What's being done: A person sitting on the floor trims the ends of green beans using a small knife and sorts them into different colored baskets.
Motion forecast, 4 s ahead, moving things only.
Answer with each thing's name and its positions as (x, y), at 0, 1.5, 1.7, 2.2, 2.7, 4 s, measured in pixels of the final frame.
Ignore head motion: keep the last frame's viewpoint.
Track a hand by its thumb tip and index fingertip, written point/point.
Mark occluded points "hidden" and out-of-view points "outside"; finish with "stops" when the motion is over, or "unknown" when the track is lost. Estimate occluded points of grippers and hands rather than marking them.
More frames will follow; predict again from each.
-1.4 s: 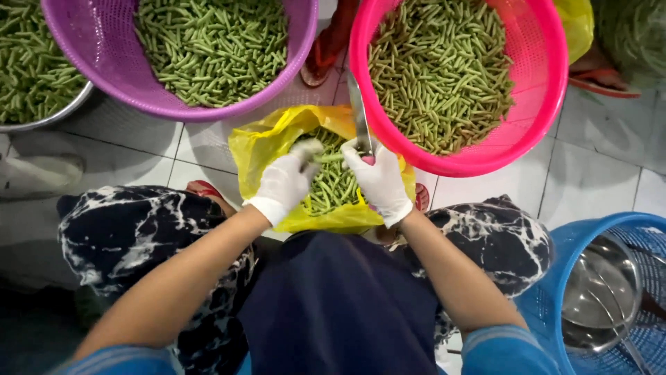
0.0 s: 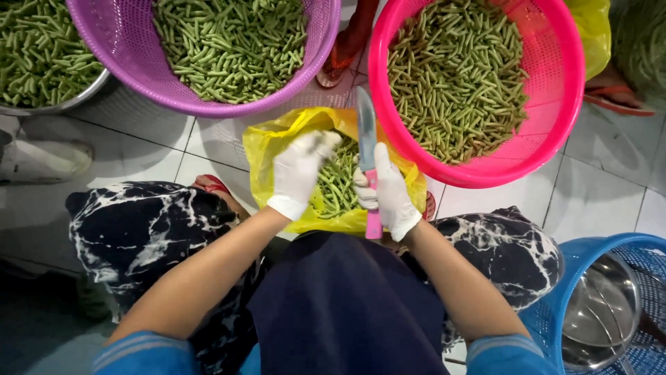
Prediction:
knife with pink handle: (368, 164) (360, 180) (364, 179) (374, 160) hidden (417, 136)
green bean: hidden hidden (328, 158) (345, 169) hidden hidden
left hand: (332, 136)/(335, 134) (342, 154)/(341, 142) (324, 132)/(320, 120) (362, 181)/(352, 163) (345, 179)/(343, 176) (337, 189)/(337, 193)
right hand: (381, 130)/(358, 177) (369, 152)/(345, 173) (379, 156)/(349, 175) (354, 162)/(360, 166) (355, 174)/(349, 162) (404, 143)/(415, 129)

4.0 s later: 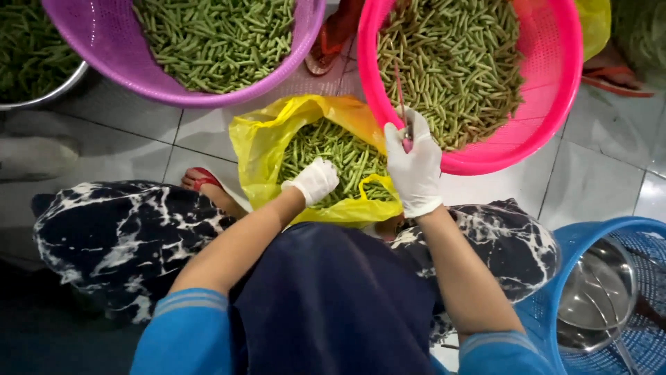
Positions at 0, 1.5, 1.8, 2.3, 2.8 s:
knife with pink handle: (404, 120) (352, 139) (347, 139) (358, 155) (381, 160)
green bean: hidden (338, 146) (335, 145) (337, 151) (284, 122)
left hand: (327, 178)/(327, 182) (330, 156)/(332, 144) (328, 153)/(326, 148) (332, 141)/(318, 145) (266, 102)/(271, 111)
right hand: (389, 128)/(401, 113) (357, 143)/(348, 135) (351, 147)/(341, 140) (367, 133)/(345, 182) (389, 135)/(368, 157)

